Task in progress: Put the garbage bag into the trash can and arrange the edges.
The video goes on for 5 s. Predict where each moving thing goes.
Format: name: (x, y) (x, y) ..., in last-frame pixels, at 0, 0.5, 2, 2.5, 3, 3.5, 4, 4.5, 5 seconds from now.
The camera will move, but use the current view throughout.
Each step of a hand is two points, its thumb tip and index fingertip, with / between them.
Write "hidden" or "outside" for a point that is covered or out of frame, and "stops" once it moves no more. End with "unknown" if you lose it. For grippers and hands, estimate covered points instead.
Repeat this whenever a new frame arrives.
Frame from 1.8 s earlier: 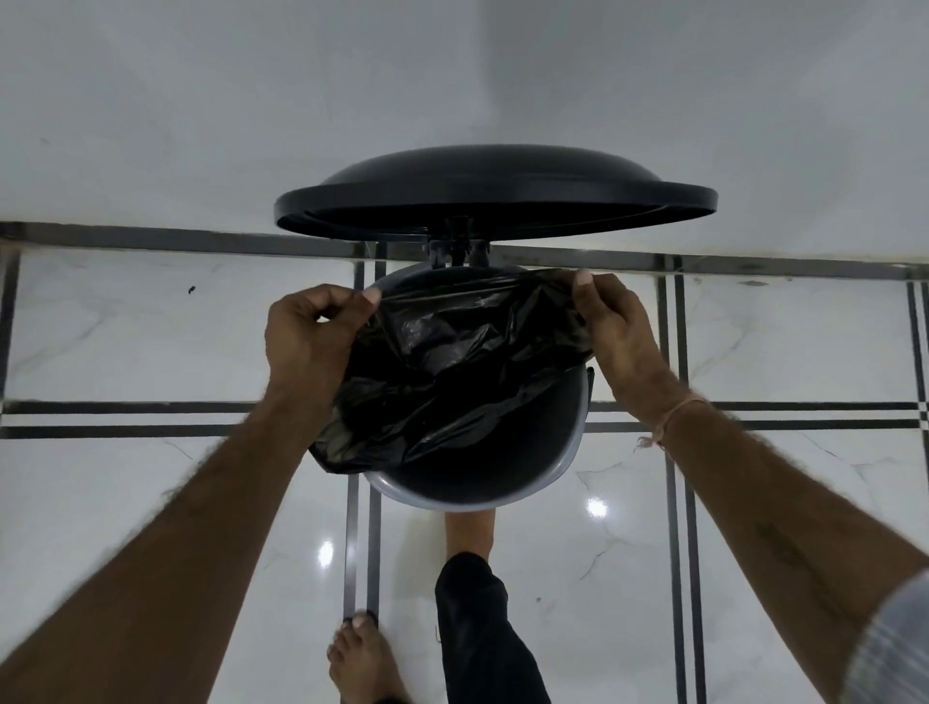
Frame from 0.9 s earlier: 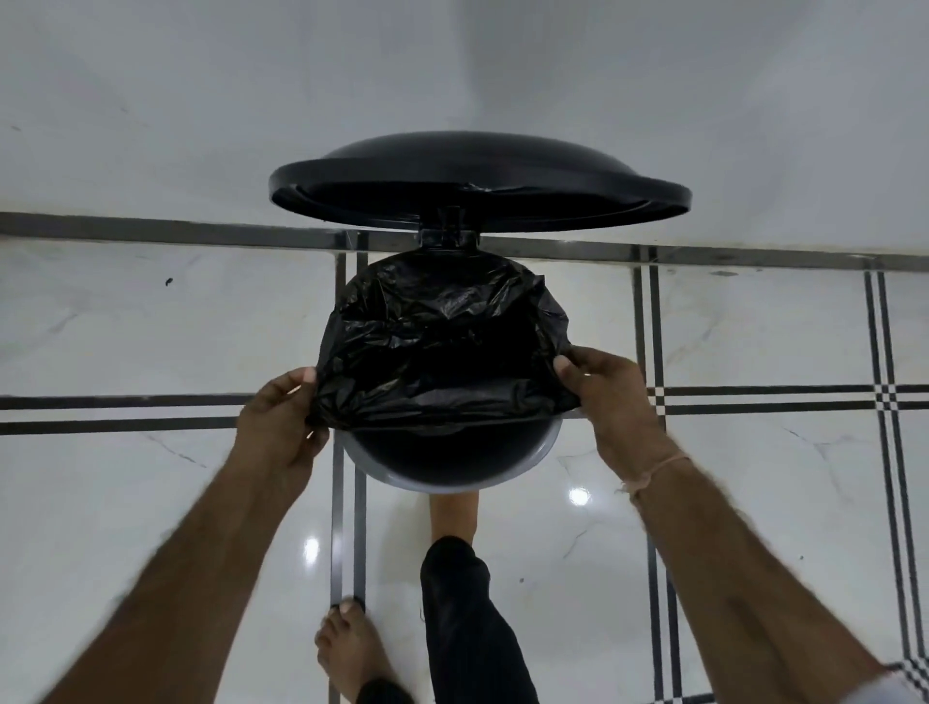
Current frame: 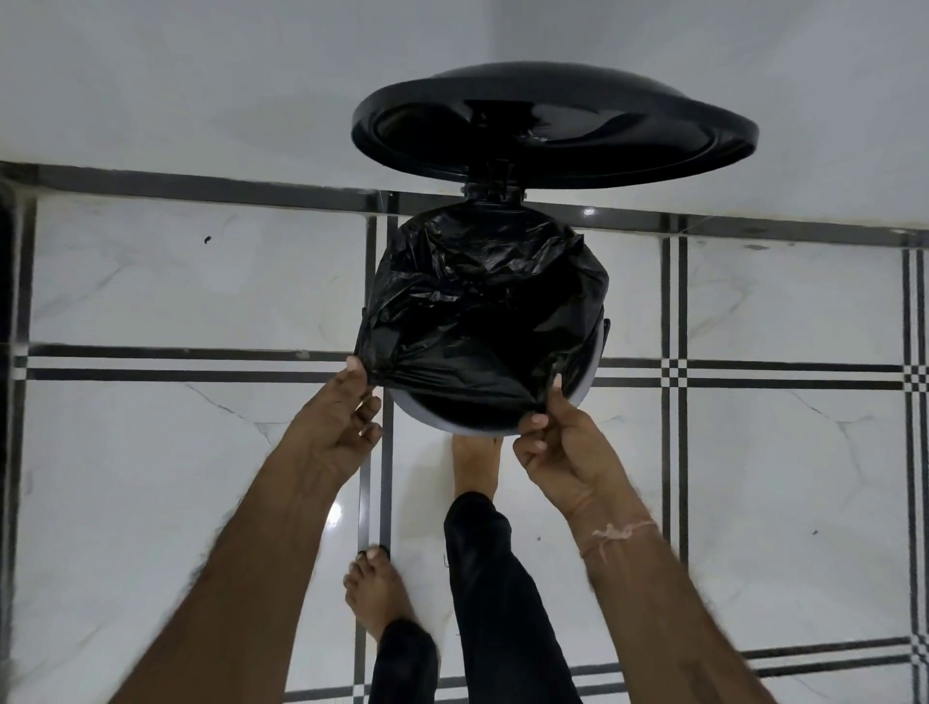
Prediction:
left hand: (362, 350)/(372, 363) (380, 378)/(386, 394) (378, 368)/(388, 371) (376, 367)/(390, 377) (372, 365)/(385, 376) (366, 331)/(367, 338) (367, 275)/(381, 299) (380, 236)/(387, 263) (409, 208)/(402, 226)
right hand: (544, 378)/(533, 382) (509, 410)/(494, 423) (555, 380)/(562, 381) (563, 395)/(558, 398) (589, 348)/(575, 359) (602, 307)/(600, 319) (594, 282)/(582, 297) (579, 234)/(564, 255) (544, 215)/(544, 234)

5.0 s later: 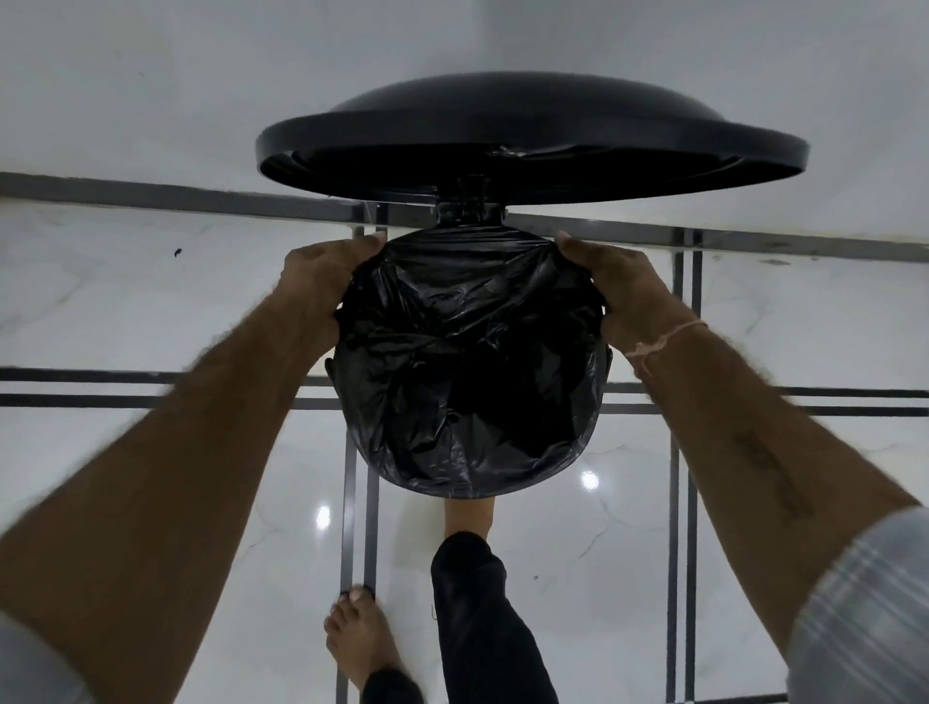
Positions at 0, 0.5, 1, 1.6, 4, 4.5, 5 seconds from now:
left hand: (390, 234)/(384, 251) (383, 243)/(389, 264) (397, 235)/(398, 258) (331, 266)/(367, 302) (349, 447)/(395, 448) (347, 393)/(364, 389) (352, 400)/(362, 397)
right hand: (547, 242)/(548, 262) (540, 235)/(530, 260) (533, 239)/(526, 254) (589, 269)/(567, 297) (563, 475)/(541, 472) (372, 324)/(370, 325) (429, 327)/(411, 316)

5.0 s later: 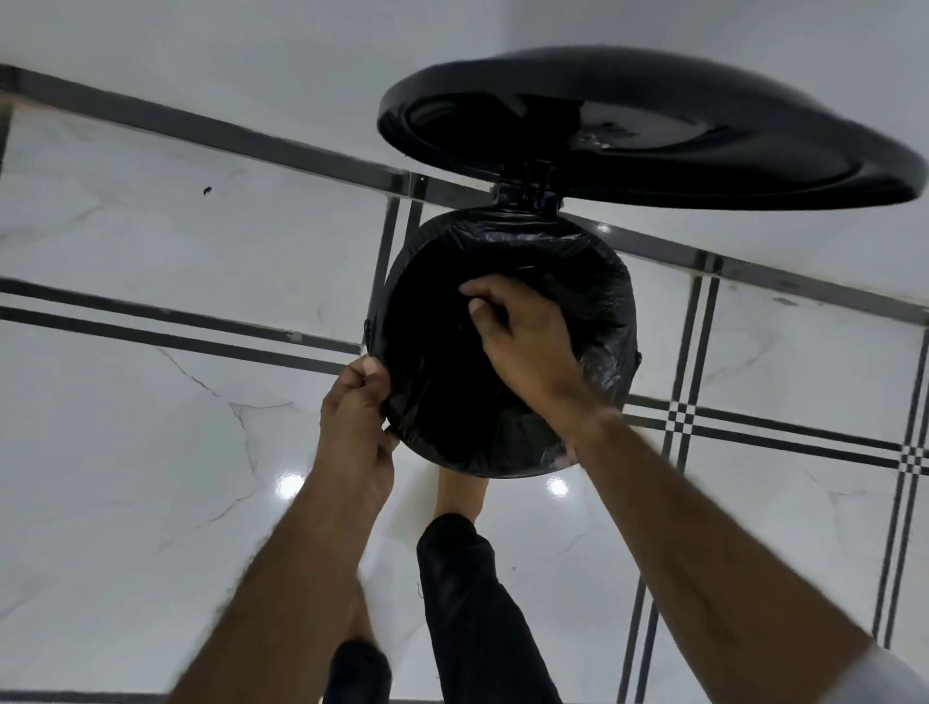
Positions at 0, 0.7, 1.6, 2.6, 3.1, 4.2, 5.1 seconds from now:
left hand: (386, 364)/(400, 361) (384, 365)/(402, 355) (385, 356)/(401, 355) (383, 369)/(397, 364) (377, 359)/(381, 360) (462, 198)/(448, 220) (374, 257)/(390, 311)
right hand: (474, 304)/(456, 290) (493, 303)/(466, 300) (483, 390)/(489, 384) (483, 390)/(513, 420) (515, 408)/(526, 400) (596, 220)/(585, 238) (656, 308)/(619, 350)

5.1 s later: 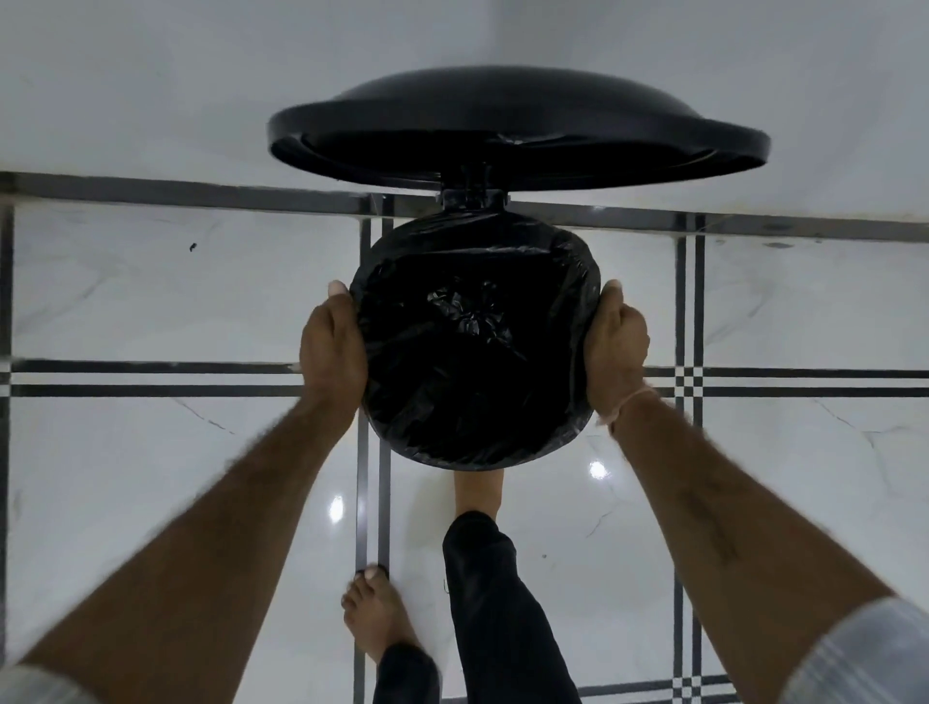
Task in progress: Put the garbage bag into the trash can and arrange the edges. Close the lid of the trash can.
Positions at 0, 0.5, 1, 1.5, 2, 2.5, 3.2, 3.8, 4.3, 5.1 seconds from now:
black trash can lid: (518, 129) (518, 129) (518, 129) (518, 129) (518, 129) (518, 129) (518, 129) (518, 129) (518, 129) (498, 330)
left hand: (331, 284)/(357, 331) (337, 342)/(357, 385) (356, 389)/(386, 386) (392, 432)/(428, 427) (365, 407)/(396, 400) (359, 411)/(399, 394) (356, 414)/(392, 404) (356, 406)/(395, 391) (334, 360)/(370, 381) (458, 435)/(375, 343)
right hand: (616, 281)/(588, 328) (608, 360)/(578, 378) (591, 401)/(556, 405) (546, 435)/(509, 425) (570, 423)/(545, 420) (395, 379)/(398, 346) (509, 432)/(519, 400) (600, 392)/(582, 388) (644, 356)/(628, 352) (602, 371)/(641, 310)

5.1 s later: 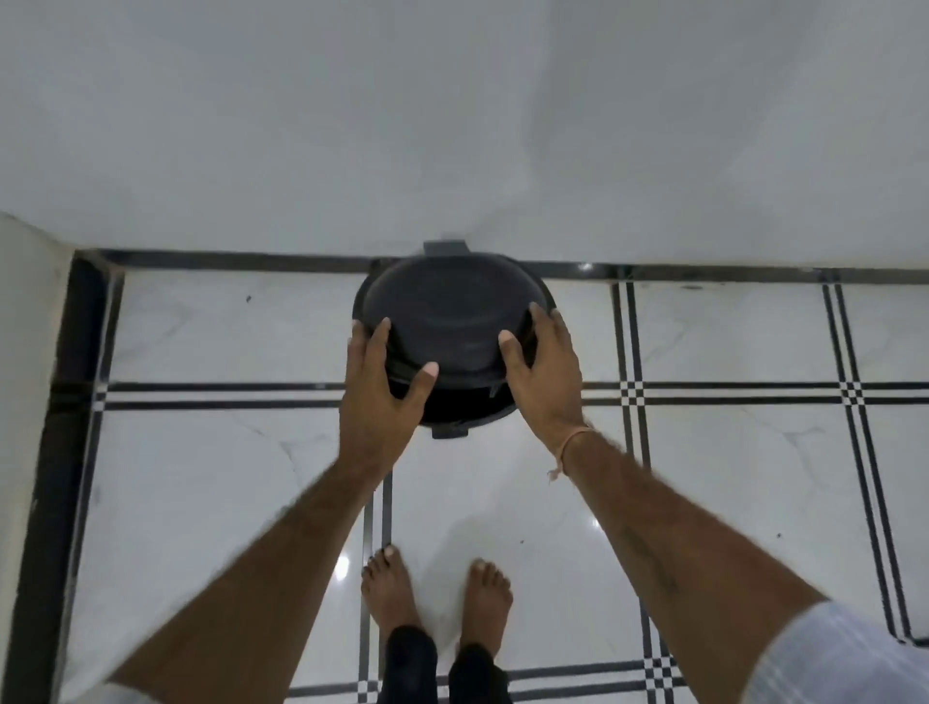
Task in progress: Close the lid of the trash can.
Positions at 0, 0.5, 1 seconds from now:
black trash can lid: (453, 316) (449, 342) (451, 370)
left hand: (429, 364)/(385, 320) (431, 410)/(396, 375) (426, 413)/(378, 360)
right hand: (507, 332)/(533, 304) (490, 398)/(521, 367) (513, 403)/(536, 364)

